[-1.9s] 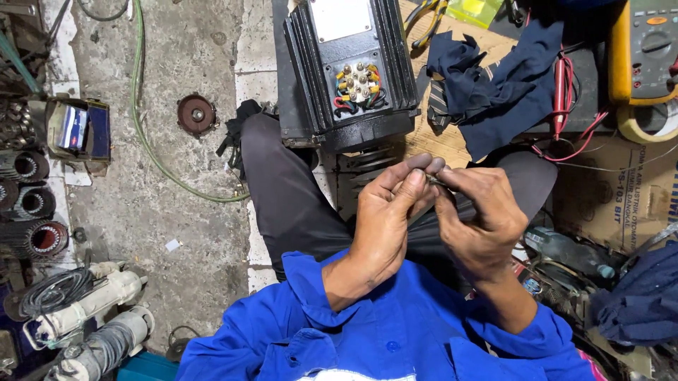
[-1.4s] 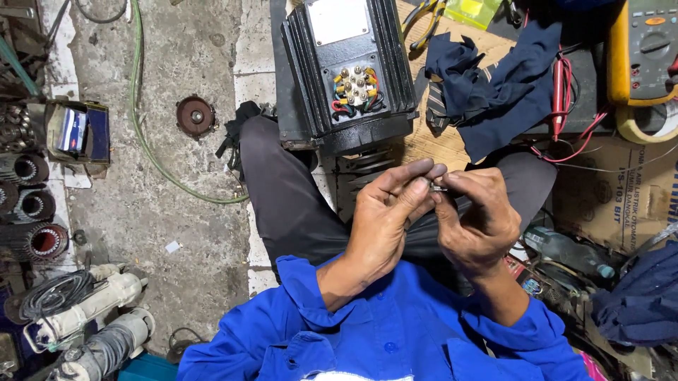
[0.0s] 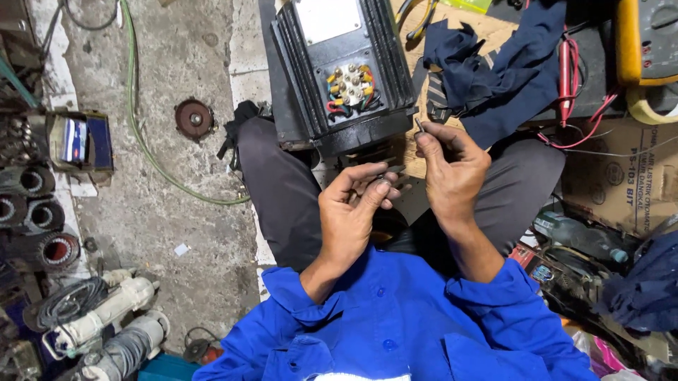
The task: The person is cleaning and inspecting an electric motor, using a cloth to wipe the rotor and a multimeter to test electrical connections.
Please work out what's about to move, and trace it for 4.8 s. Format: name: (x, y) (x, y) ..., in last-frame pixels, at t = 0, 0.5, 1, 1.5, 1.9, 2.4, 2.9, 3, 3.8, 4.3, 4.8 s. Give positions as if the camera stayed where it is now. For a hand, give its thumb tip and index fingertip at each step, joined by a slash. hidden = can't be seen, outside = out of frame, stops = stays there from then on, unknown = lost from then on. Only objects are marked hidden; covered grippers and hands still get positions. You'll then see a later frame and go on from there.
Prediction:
small metal bolt: (420, 126) (413, 120) (416, 115) (415, 113) stops
left hand: (386, 184)/(383, 165) (380, 178)/(387, 166) (379, 176)/(387, 160) (381, 171)/(388, 158) stops
right hand: (420, 133)/(425, 127) (415, 123)/(420, 119) (418, 118)/(423, 122) stops

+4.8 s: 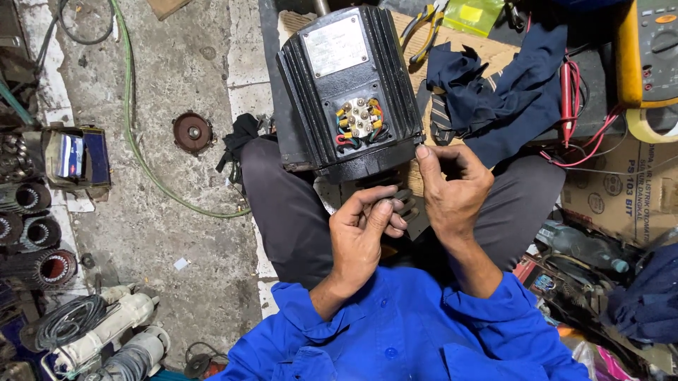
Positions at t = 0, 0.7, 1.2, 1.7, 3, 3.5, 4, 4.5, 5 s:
left hand: (387, 202)/(393, 187) (389, 202)/(395, 189) (416, 215)/(423, 205) (421, 207)/(428, 199) (417, 200)/(426, 192) (392, 183)/(406, 170) (413, 227)/(428, 219) (418, 216)/(424, 210) (416, 212)/(425, 203)

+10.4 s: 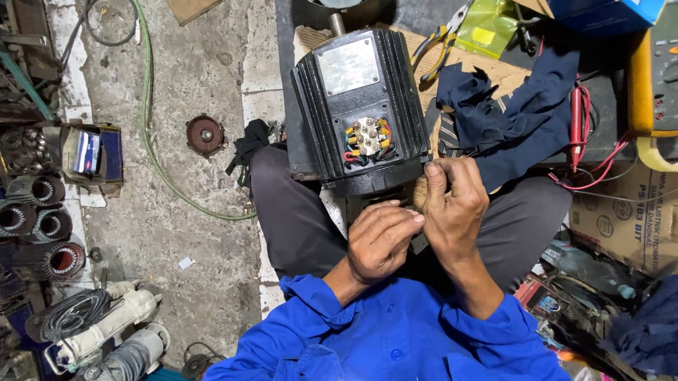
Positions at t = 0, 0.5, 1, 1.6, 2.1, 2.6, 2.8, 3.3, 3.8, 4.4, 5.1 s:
dark navy cloth rag: (509, 121) (498, 98) (432, 140) (429, 107) (467, 183) (439, 170) (451, 172) (439, 165) (500, 135) (490, 118) (488, 124)
small metal bolt: hidden hidden hidden hidden hidden hidden hidden hidden hidden (406, 225) (379, 248)
left hand: (416, 223)/(426, 217) (414, 223)/(423, 217) (417, 223)/(424, 218) (413, 226)/(418, 219) (413, 224)/(422, 218) (413, 223)/(421, 218) (412, 223)/(421, 217) (413, 226)/(423, 220) (414, 226)/(418, 220) (408, 226)/(401, 211) (381, 258)/(375, 244)
right hand: (434, 161)/(430, 170) (479, 128)/(490, 130) (422, 144)/(434, 143) (423, 102)/(434, 88) (460, 176)/(464, 155) (430, 168)/(437, 165) (463, 151)/(464, 150) (431, 187)/(430, 177) (521, 135)/(531, 110) (469, 162)/(486, 125) (388, 250)/(376, 257)

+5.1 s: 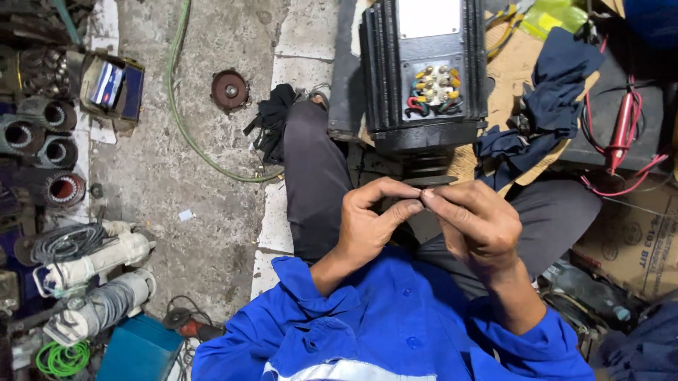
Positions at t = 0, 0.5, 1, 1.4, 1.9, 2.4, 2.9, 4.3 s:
small metal bolt: (423, 195) (388, 181) (380, 146) (382, 139) stops
left hand: (422, 206)/(418, 193) (391, 184)/(395, 173) (381, 153)/(373, 146) (384, 145)/(378, 141) (390, 139)/(379, 135) (389, 144)/(383, 137) (380, 143)/(381, 137) (385, 144)/(377, 140)
right hand: (433, 198)/(422, 200) (393, 183)/(393, 189) (395, 169)/(390, 169) (394, 172)/(392, 171) (395, 170)/(392, 170) (394, 171)/(393, 171) stops

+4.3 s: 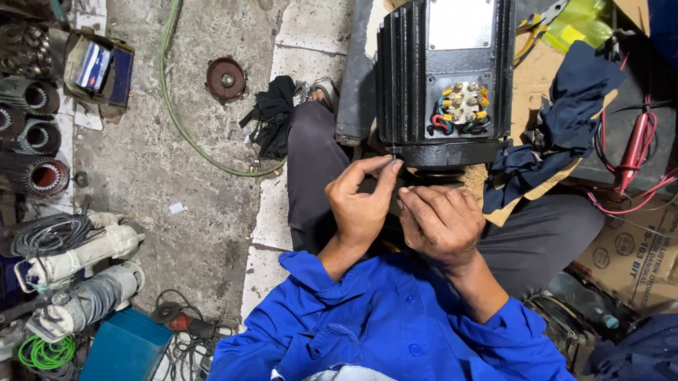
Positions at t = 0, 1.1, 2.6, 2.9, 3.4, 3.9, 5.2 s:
small metal bolt: (394, 157) (392, 155) (395, 152) (394, 149) (397, 143) stops
left hand: (398, 163)/(390, 159) (400, 164)/(384, 159) (395, 165)/(398, 162) (395, 165)/(397, 163) (395, 161)/(397, 161) (401, 153)/(400, 156) (400, 148)/(398, 150)
right hand: (404, 195)/(403, 194) (405, 194)/(404, 195) (407, 195)/(404, 195) (407, 195)/(404, 195) (408, 191)/(405, 192) (413, 184)/(410, 187) (423, 189)/(419, 183)

